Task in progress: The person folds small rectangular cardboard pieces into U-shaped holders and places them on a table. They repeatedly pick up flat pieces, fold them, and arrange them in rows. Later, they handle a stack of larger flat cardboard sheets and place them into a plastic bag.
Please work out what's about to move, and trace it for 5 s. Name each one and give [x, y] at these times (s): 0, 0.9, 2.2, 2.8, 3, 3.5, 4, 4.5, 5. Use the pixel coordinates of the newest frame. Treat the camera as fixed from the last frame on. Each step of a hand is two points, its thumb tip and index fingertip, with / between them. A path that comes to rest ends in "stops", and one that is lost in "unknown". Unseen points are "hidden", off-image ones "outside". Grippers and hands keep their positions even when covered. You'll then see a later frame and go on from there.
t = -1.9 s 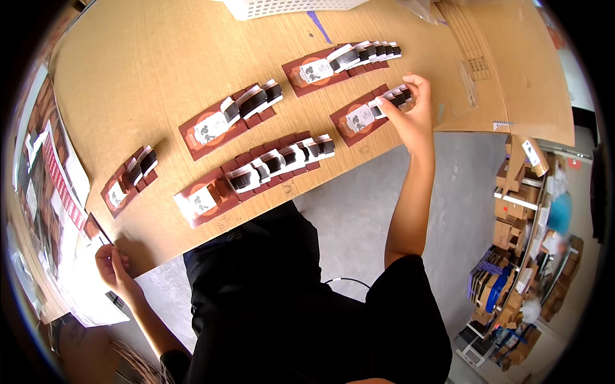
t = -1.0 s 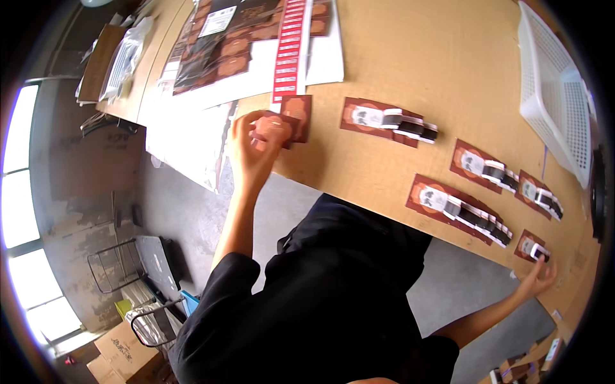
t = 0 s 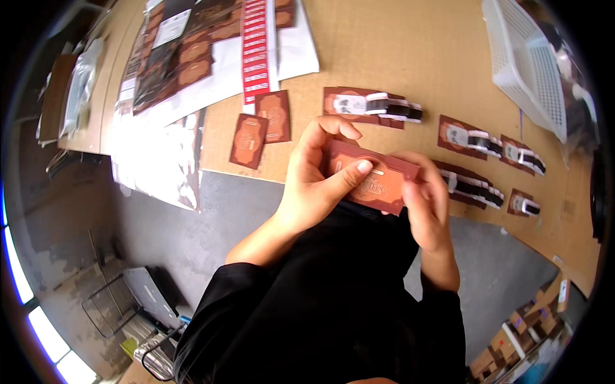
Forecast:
red-brown card with peel-up flap: [370, 179] [391, 173] [375, 161] [374, 163] [376, 164] [376, 165] [419, 183] [519, 170] [510, 150]
left hand: [367, 164]/[354, 138] [371, 193]/[374, 185] [347, 162]/[343, 157] [346, 161]/[344, 157] [346, 160]/[347, 157] [350, 160]/[348, 159] [337, 153]/[345, 132] [244, 142]/[245, 131] [250, 142]/[252, 133]
right hand: [404, 183]/[394, 164] [380, 186]/[409, 162] [432, 166]/[427, 175] [430, 167]/[424, 177] [431, 167]/[425, 177] [412, 181]/[430, 154] [443, 197]/[463, 173] [523, 187]/[533, 182] [515, 166]/[527, 155]

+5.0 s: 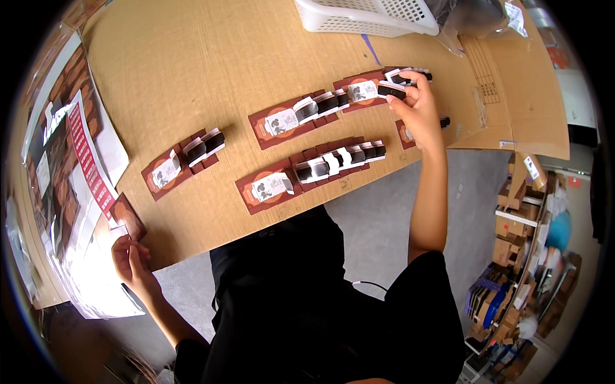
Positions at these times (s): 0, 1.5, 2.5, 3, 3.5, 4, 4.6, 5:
red-brown card with peel-up flap: [119, 235] [118, 242] [141, 269] [182, 227] [211, 250] [198, 232] [193, 228] [192, 227]
left hand: [131, 246]/[128, 237] [124, 245]/[113, 242] [138, 251]/[128, 237] [210, 258]/[195, 229] [189, 252]/[190, 242] [199, 243]/[202, 231] [200, 246]/[203, 235] [187, 237]/[184, 238]
right hand: [389, 97]/[400, 76] [432, 113]/[437, 104] [222, 252]/[214, 228] [219, 229]/[223, 230] [235, 210]/[223, 204] [211, 236]/[209, 209] [215, 229]/[218, 222] [248, 188]/[254, 197]

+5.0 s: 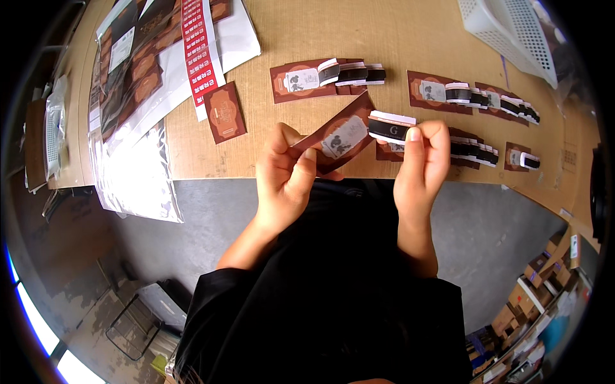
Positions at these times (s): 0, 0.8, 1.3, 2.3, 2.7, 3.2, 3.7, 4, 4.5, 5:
red-brown card with peel-up flap: [341, 137] [342, 138] [341, 140] [453, 158] [516, 117] [497, 101] stops
left hand: [313, 149]/[308, 149] [324, 149]/[301, 143] [324, 150]/[301, 143] [389, 163]/[378, 136] [199, 128]/[196, 119] [197, 138]/[197, 135] [199, 137]/[200, 134] stops
right hand: [409, 129]/[407, 141] [409, 125]/[407, 139] [404, 126]/[406, 140] [475, 163]/[490, 155] [527, 132]/[533, 131] [510, 114]/[518, 113] [513, 116]/[520, 116] [508, 121]/[517, 109] [499, 117]/[505, 111] [507, 115]/[510, 112]

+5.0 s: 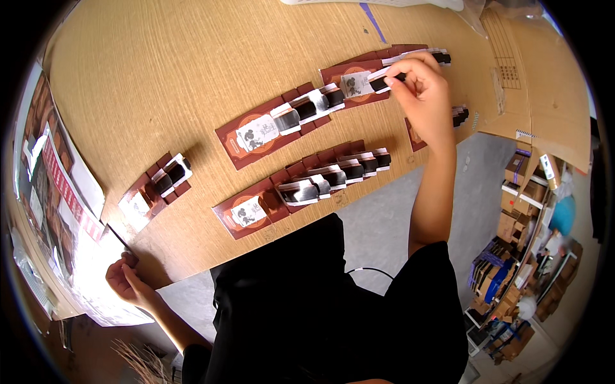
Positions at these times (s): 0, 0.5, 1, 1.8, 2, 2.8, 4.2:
red-brown card with peel-up flap: [120, 245] [120, 245] [120, 245] [120, 245] [120, 245] [120, 245] [185, 281]
left hand: [122, 266]/[120, 261] [123, 265]/[121, 262] [123, 265]/[121, 261] [123, 265]/[121, 260] [122, 265]/[120, 260] [124, 274]/[121, 271] [184, 308]/[176, 283]
right hand: [393, 80]/[395, 75] [399, 78]/[395, 73] [381, 98]/[386, 78] [383, 96]/[382, 76] [406, 96]/[411, 78] [391, 219]/[395, 212] [180, 293]/[160, 273]

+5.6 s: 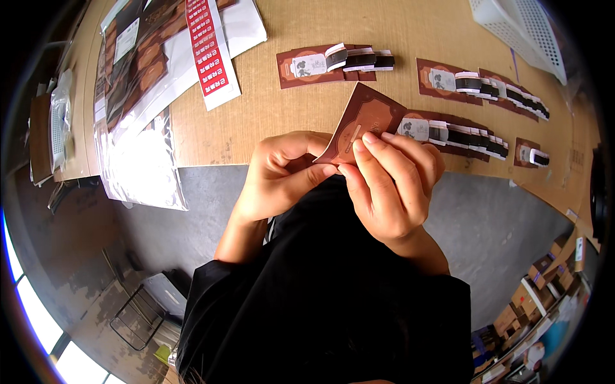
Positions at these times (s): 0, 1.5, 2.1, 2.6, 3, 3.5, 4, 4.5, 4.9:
red-brown card with peel-up flap: [361, 127] [338, 144] [336, 146] [336, 166] [340, 174] [370, 183] [335, 161] [297, 70] [302, 66]
left hand: [334, 171]/[341, 159] [313, 162]/[306, 154] [306, 152]/[302, 134] [319, 158]/[314, 141] [329, 164]/[324, 150] [358, 182]/[358, 165] [320, 151]/[315, 139] [274, 77]/[262, 56] [276, 66]/[275, 58]
right hand: [351, 160]/[363, 147] [400, 110]/[393, 108] [391, 132]/[394, 112] [378, 176]/[387, 151] [377, 189]/[383, 169] [403, 189]/[413, 172] [382, 173]/[388, 158] [350, 69]/[351, 54] [355, 74]/[331, 26]

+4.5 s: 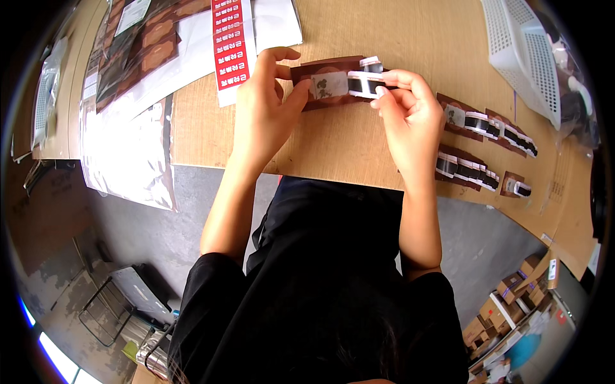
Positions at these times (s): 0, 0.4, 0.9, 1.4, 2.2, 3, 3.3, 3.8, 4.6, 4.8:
red-brown card with peel-up flap: [329, 84] [330, 78] [315, 81] [320, 84] [332, 85] [323, 81] stops
clear plastic bag of printed sheets: [159, 34] [159, 34] [159, 34] [159, 34] [159, 34] [159, 34] [156, 13] [164, 7] outside outside
left hand: [304, 86]/[296, 61] [305, 73]/[305, 64] [288, 70]/[292, 62] [295, 72]/[296, 59] [322, 115]/[336, 46] [178, 108]/[167, 92] [147, 91]/[126, 97] [121, 94]/[115, 88] [119, 69]/[127, 61] [122, 59]/[128, 52]
right hand: [382, 94]/[386, 80] [385, 99]/[378, 50] [373, 93]/[372, 52] [377, 96]/[380, 72] [425, 140]/[436, 126] [374, 152]/[372, 141] [370, 151]/[368, 141] [352, 155]/[348, 147] [337, 155]/[334, 149] [337, 154]/[334, 149]

